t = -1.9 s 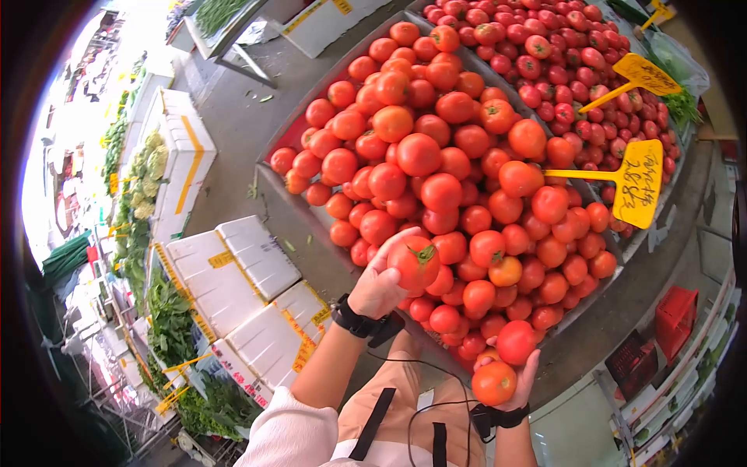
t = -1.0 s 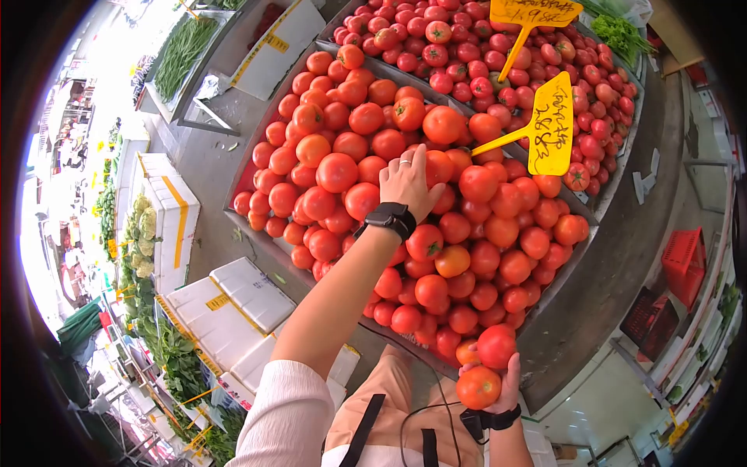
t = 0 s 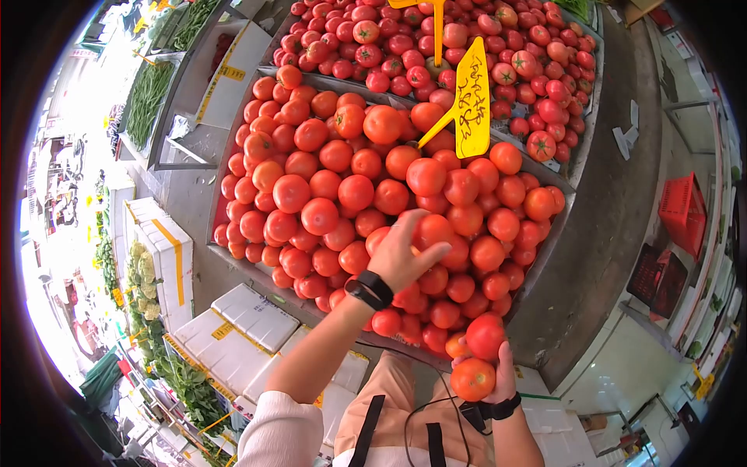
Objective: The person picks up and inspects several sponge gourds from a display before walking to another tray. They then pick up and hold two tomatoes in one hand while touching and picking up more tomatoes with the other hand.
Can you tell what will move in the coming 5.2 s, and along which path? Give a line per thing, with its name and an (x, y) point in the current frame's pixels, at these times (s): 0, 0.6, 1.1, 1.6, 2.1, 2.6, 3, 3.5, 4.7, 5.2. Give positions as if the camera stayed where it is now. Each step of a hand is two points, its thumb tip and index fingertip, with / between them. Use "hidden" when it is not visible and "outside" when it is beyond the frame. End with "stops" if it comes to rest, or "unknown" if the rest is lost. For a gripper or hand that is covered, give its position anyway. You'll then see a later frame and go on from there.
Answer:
deep red tomato: (486, 335) (491, 343) (480, 345) (474, 349) (506, 353) (515, 353) (518, 348) (506, 346) (477, 349) (475, 348)
orange-red tomato: (473, 378) (479, 384) (470, 387) (463, 390) (492, 390) (503, 390) (506, 386) (494, 383) (469, 388) (464, 387)
red tomato with green calyx: (320, 216) (320, 216) (322, 216) (344, 290) (473, 308) (481, 288) (482, 282) stops
large red tomato: (292, 193) (292, 193) (292, 193) (292, 193) (292, 193) (292, 193) (292, 193) (292, 193) (347, 227) (345, 228)
left hand: (441, 244)/(426, 213) (400, 241)/(390, 204) (331, 234)/(321, 198) (308, 279)/(352, 273) (474, 326)/(481, 294) (480, 301)/(501, 274) (477, 305)/(480, 270) (308, 219)/(286, 180) (357, 241)/(334, 211) (293, 233)/(271, 209)
right hand: (511, 342)/(474, 334) (520, 346)/(478, 344) (507, 351)/(470, 345) (499, 353)/(463, 347) (532, 355)/(494, 350) (537, 358)/(503, 353) (542, 350)/(503, 352) (533, 347)/(495, 346) (502, 351)/(468, 351) (499, 350)/(461, 352)

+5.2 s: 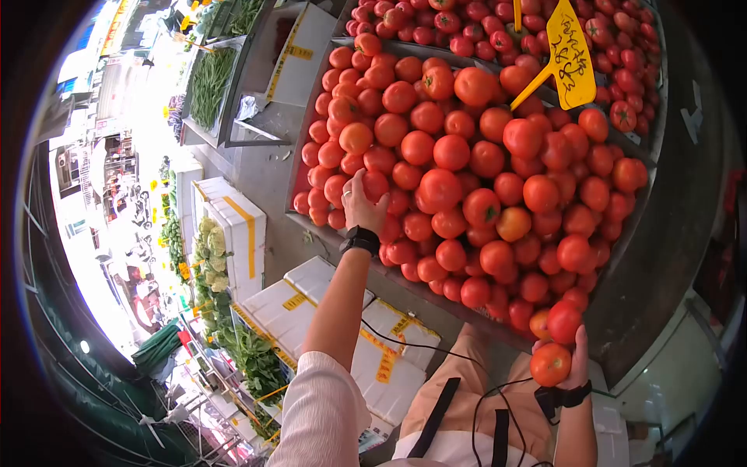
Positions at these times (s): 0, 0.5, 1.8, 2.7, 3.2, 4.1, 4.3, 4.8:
deep red tomato: (565, 322) (558, 317) (535, 316) (525, 315) (516, 314) (518, 307) (517, 306) (533, 308)
orange-red tomato: (550, 364) (546, 361) (525, 359) (513, 359) (506, 357) (508, 351) (508, 349) (521, 352)
medium red tomato: (373, 187) (367, 225) (335, 190) stops
orange tomato: (356, 138) (356, 138) (356, 138) (328, 186) (308, 239) (325, 212) (325, 212) hidden
left hand: (383, 195)/(361, 170) (337, 224)/(371, 215) (364, 190)/(342, 176) (302, 185)/(335, 174) (293, 236)/(317, 225) (335, 212)/(312, 205) (325, 208)/(308, 202) (335, 102)/(326, 109)
right hand: (588, 324)/(551, 326) (584, 317)/(546, 320) (562, 316)/(524, 319) (550, 317)/(513, 318) (536, 315)/(503, 320) (538, 308)/(507, 312) (539, 308)/(510, 309) (555, 313)/(526, 310)

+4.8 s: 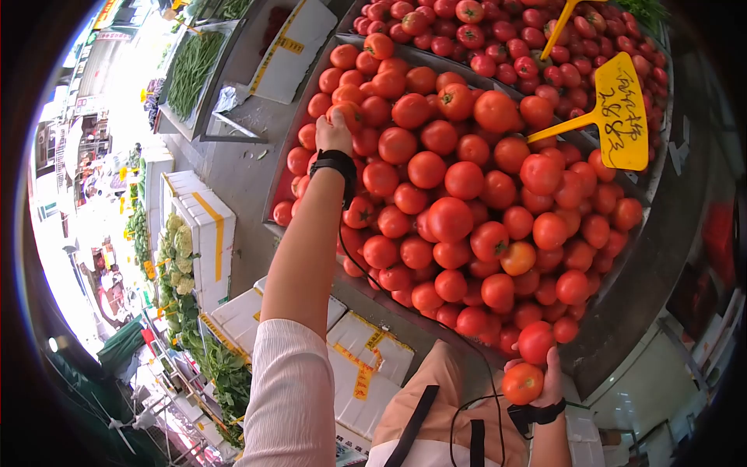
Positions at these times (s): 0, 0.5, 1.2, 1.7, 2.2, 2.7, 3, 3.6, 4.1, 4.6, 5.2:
deep red tomato: (536, 342) (535, 341) (533, 350) (532, 373) (525, 377) (535, 377) (549, 381) (591, 387) (639, 406) (603, 445) outside
orange-red tomato: (523, 383) (520, 382) (524, 390) (517, 408) (513, 414) (522, 413) (537, 416) (578, 422) (619, 438) outside outside
red-orange tomato: (344, 117) (336, 133) (324, 164) (324, 164) (324, 164) (324, 164) (324, 164) hidden hidden hidden hidden
small red tomato: hidden hidden (323, 262) (325, 257) (354, 270) (360, 274) (360, 274) (360, 274) (360, 274) (360, 274) hidden
left hand: (337, 106)/(323, 113) (354, 137)/(324, 124) (340, 261)/(312, 254) (341, 259)/(315, 244) (366, 273)/(341, 260) (358, 273)/(343, 263) (348, 292)/(338, 282) (469, 261)/(457, 234) (433, 417)/(429, 404) (397, 408)/(392, 393) (354, 401)/(352, 388)
right hand: (557, 347)/(527, 343) (555, 346)/(520, 345) (554, 352)/(523, 350) (550, 379)/(530, 363) (543, 385)/(523, 368) (551, 385)/(535, 367) (566, 387)/(548, 371) (607, 391)/(589, 380) (655, 408)/(637, 398) (618, 450)/(599, 440) outside

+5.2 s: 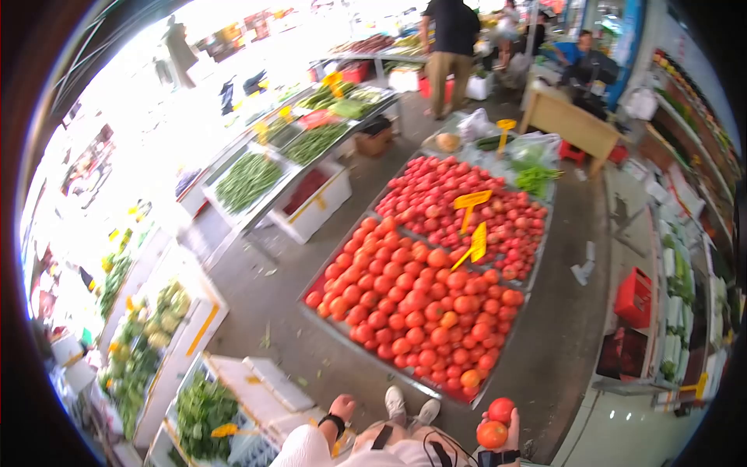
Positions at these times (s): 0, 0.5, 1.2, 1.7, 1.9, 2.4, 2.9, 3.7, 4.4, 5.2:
deep red tomato: (501, 411) (443, 396) (306, 329) (259, 244) (257, 228) (271, 260) (304, 279) (302, 284) (283, 296) (291, 295)
orange-red tomato: (491, 434) (441, 420) (302, 352) (256, 261) (251, 243) (253, 266) (286, 276) (290, 272) (271, 282) (278, 283)
left hand: (354, 403)/(351, 398) (304, 422)/(303, 418) (238, 357)/(241, 354) (189, 271)/(194, 268) (199, 244)/(204, 243) (269, 217)/(274, 218) (364, 218)/(374, 213) (380, 231)/(393, 227) (307, 280)/(318, 290) (329, 288)/(341, 290)
right hand: (520, 409)/(495, 411) (461, 391)/(437, 398) (316, 323)/(303, 333) (265, 235)/(257, 250) (262, 220)/(254, 235) (273, 261)/(270, 262) (302, 284)/(305, 284) (297, 288)/(304, 286) (277, 299)/(284, 296) (285, 299)/(292, 296)

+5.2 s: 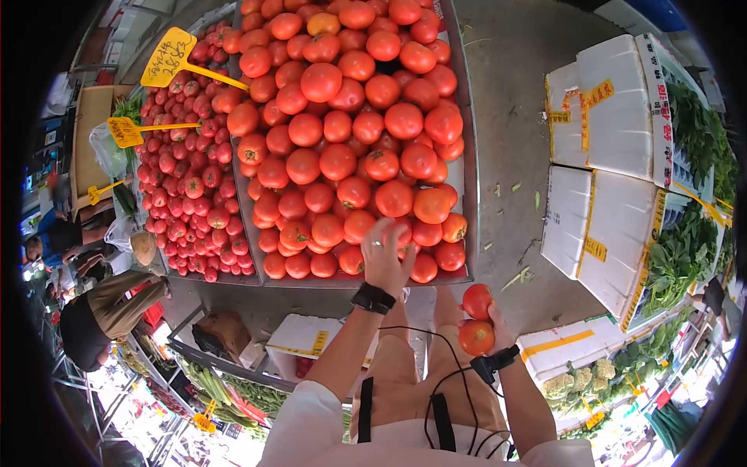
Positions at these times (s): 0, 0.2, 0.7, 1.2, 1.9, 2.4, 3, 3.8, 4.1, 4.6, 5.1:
deep red tomato: (477, 300) (477, 300) (476, 304) (486, 317) (496, 333) (467, 357) (434, 350) (432, 354) (439, 363) (462, 373) (471, 376)
orange-red tomato: (476, 336) (476, 336) (480, 343) (494, 360) (497, 374) (459, 397) (429, 395) (427, 398) (432, 405) (446, 408) (451, 409)
large red tomato: (321, 82) (321, 82) (321, 82) (321, 82) (321, 82) (321, 82) (321, 82) (321, 82) (321, 82) (328, 84) (322, 128)
light red tomato: (294, 235) (294, 235) (294, 235) (294, 235) (294, 235) (294, 235) (280, 250) (278, 240) hidden hidden hidden
left hand: (413, 248)/(402, 223) (406, 217)/(389, 184) (390, 293)/(376, 264) (338, 410)/(318, 397) (320, 328)/(305, 313) (301, 233)/(275, 222) (289, 255)/(263, 244) (285, 242)/(269, 225) (282, 208)/(266, 189) (324, 103)/(298, 71) (307, 143)/(274, 110)
right hand: (496, 305)/(475, 296) (496, 304)/(476, 295) (495, 307)/(474, 296) (519, 315)/(476, 311) (525, 333)/(489, 324) (493, 361)/(464, 350) (458, 354)/(432, 344) (457, 359)/(430, 345) (464, 370)/(438, 355) (487, 380)/(461, 366) (494, 384)/(470, 369)

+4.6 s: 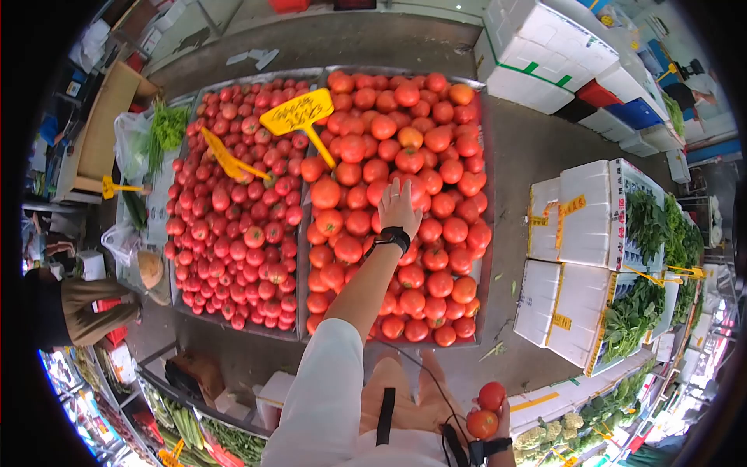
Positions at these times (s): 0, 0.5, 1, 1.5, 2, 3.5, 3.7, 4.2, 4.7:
deep red tomato: (491, 397) (494, 401) (495, 382) (494, 386) (491, 379) (471, 412) (443, 418) outside outside
orange-red tomato: (482, 424) (483, 426) (488, 410) (486, 415) (486, 409) (477, 432) (459, 436) outside outside
large red tomato: (409, 190) (401, 224) (376, 248) (376, 248) (376, 248) hidden hidden hidden hidden
left hand: (418, 210)/(407, 180) (414, 240)/(395, 209) (337, 330)/(312, 315) (336, 308)/(315, 287) (320, 341)/(302, 325) (330, 435)/(320, 430) (334, 439)/(329, 435) outside outside
right hand: (510, 397)/(488, 394) (512, 402)/(492, 397) (514, 381)/(491, 380) (512, 385)/(490, 384) (511, 376)/(486, 376) (495, 410)/(468, 405) (467, 416)/(440, 411) outside outside

